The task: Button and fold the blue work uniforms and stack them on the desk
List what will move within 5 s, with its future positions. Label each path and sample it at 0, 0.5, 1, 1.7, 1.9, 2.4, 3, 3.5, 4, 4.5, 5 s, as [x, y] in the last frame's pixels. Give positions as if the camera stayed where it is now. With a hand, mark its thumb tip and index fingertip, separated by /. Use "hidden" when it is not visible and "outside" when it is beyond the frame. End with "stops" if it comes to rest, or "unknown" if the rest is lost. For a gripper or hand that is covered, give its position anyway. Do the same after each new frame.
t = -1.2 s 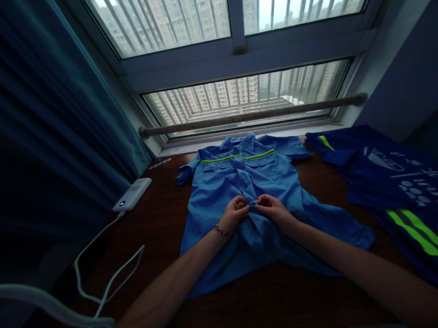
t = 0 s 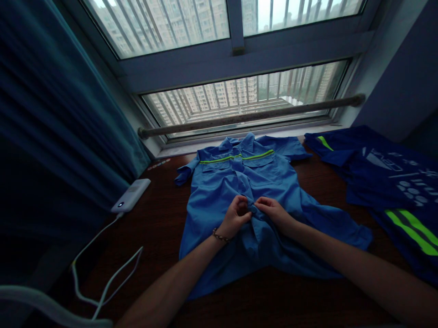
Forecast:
left hand: [256, 214]/[249, 203] [248, 204]/[241, 198] [246, 205]/[240, 201] [239, 244]/[243, 236] [240, 240]/[238, 235] [249, 222]/[244, 220] [255, 225]/[250, 219] [253, 226]/[244, 224] [253, 232]/[247, 222] [250, 217]/[244, 219] [246, 215]/[251, 210]
right hand: [255, 205]/[256, 209] [256, 213]/[255, 214] [250, 237]/[254, 219] [259, 204]/[254, 207] [262, 207]/[255, 203] [256, 208]/[254, 205] [253, 215]/[253, 214] [253, 223]/[247, 219] [254, 225]/[252, 214] [257, 215]/[248, 215] [260, 216]/[250, 213]

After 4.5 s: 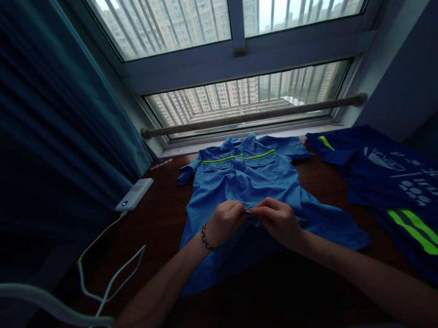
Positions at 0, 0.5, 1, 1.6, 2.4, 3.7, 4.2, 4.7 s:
light blue work shirt: [248, 200] [249, 199] [249, 199] [248, 199] [247, 203] hidden hidden [257, 228]
left hand: [251, 215]/[245, 217] [247, 213]/[253, 208] [247, 215]/[252, 210] [251, 221]/[250, 223] [250, 244]/[255, 243] unknown
right hand: [258, 213]/[250, 213] [262, 215]/[251, 211] [261, 218]/[254, 218] [259, 223]/[257, 225] [270, 249]/[254, 236] unknown

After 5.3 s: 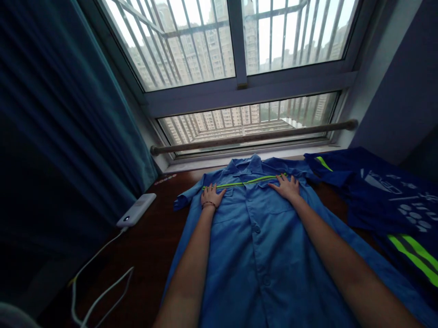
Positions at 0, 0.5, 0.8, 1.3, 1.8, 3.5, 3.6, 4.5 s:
light blue work shirt: [255, 235] [255, 235] [248, 230] [246, 222] [241, 227] hidden hidden [251, 228]
left hand: [225, 190]/[216, 185] [235, 190]/[230, 185] [254, 201]/[248, 191] unknown
right hand: [271, 183]/[278, 175] [245, 199]/[244, 191] [246, 181]/[245, 182] [242, 182]/[241, 177] [245, 190]/[242, 182] unknown

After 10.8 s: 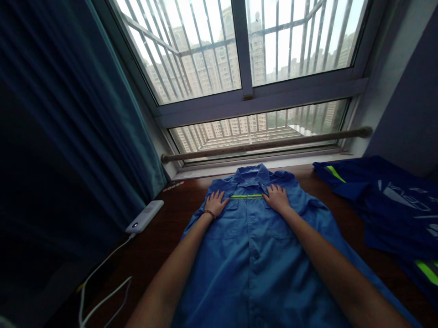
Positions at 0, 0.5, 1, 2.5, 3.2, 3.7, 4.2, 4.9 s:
right hand: [263, 194]/[267, 188] [258, 197]/[263, 188] [277, 185]/[280, 178] [265, 185]/[268, 178] [260, 189]/[264, 182] [261, 189]/[265, 182] [262, 185]/[266, 179] [284, 172]/[291, 167]

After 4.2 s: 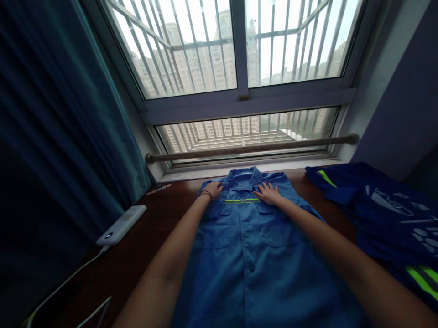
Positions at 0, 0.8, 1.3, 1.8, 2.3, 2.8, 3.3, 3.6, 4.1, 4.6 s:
light blue work shirt: [249, 250] [247, 246] [252, 229] [258, 240] [259, 253] [262, 257] [263, 258] [265, 260] stops
right hand: [256, 190]/[259, 183] [278, 176]/[285, 171] [280, 142]/[282, 140] [325, 187]/[320, 178] [342, 268]/[337, 263] [366, 307]/[373, 316] [301, 294]/[303, 288] [310, 302]/[315, 295] [304, 301]/[290, 267] [301, 314]/[288, 268]

